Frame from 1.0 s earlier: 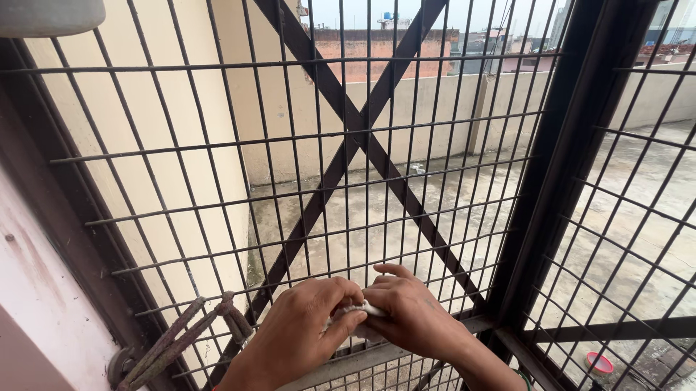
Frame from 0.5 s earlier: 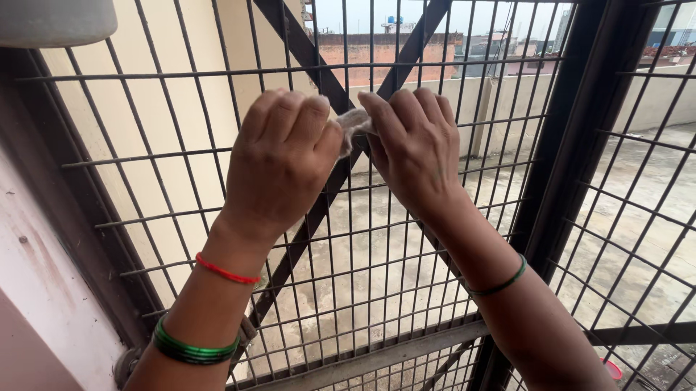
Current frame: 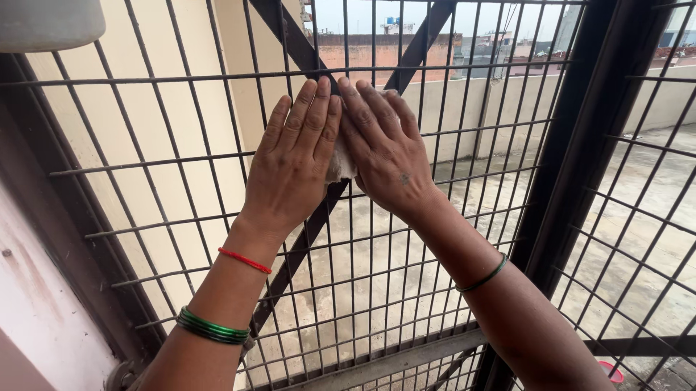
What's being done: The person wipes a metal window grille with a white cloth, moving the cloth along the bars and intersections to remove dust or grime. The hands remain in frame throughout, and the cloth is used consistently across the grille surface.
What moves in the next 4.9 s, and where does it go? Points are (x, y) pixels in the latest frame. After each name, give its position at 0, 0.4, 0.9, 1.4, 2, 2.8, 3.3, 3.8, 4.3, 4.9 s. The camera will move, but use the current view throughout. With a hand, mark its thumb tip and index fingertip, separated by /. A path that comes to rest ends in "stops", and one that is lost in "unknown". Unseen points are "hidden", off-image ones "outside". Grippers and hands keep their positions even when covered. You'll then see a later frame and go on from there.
white cloth: (341, 147) (350, 219) (374, 121) (359, 256) (313, 154) (294, 159) (282, 176) (287, 250) (312, 144) (327, 220)
left hand: (325, 144)/(337, 96) (327, 227)/(349, 193) (351, 138)/(373, 94) (343, 269)/(358, 233) (290, 180)/(293, 137) (249, 182)/(261, 149) (278, 213)/(264, 174) (285, 283)/(278, 243) (306, 169)/(300, 125) (323, 251)/(317, 216)
right hand: (344, 143)/(330, 101) (350, 224)/(346, 185) (379, 132)/(370, 80) (367, 252)/(356, 219) (298, 160)/(284, 120) (296, 173)/(284, 130) (283, 195)/(266, 161) (304, 265)/(283, 233) (312, 154)/(303, 113) (334, 240)/(323, 211)

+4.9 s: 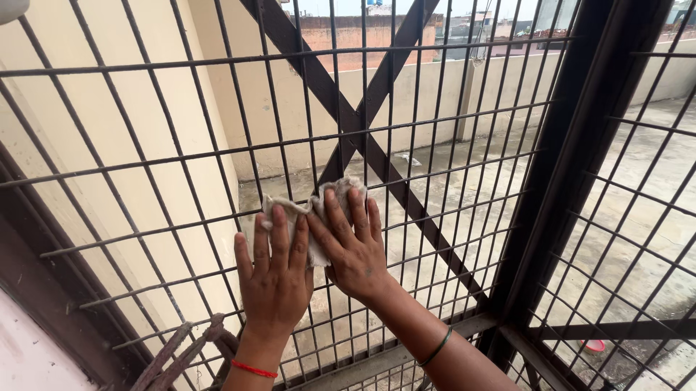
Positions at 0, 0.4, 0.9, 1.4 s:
white cloth: (312, 220) (330, 231) (346, 143) (353, 228)
left hand: (309, 253)/(301, 217) (324, 261)/(319, 218) (339, 177)/(340, 136) (344, 258)/(346, 224)
right hand: (320, 241)/(307, 211) (338, 240)/(333, 204) (350, 165)/(345, 122) (362, 247)/(352, 215)

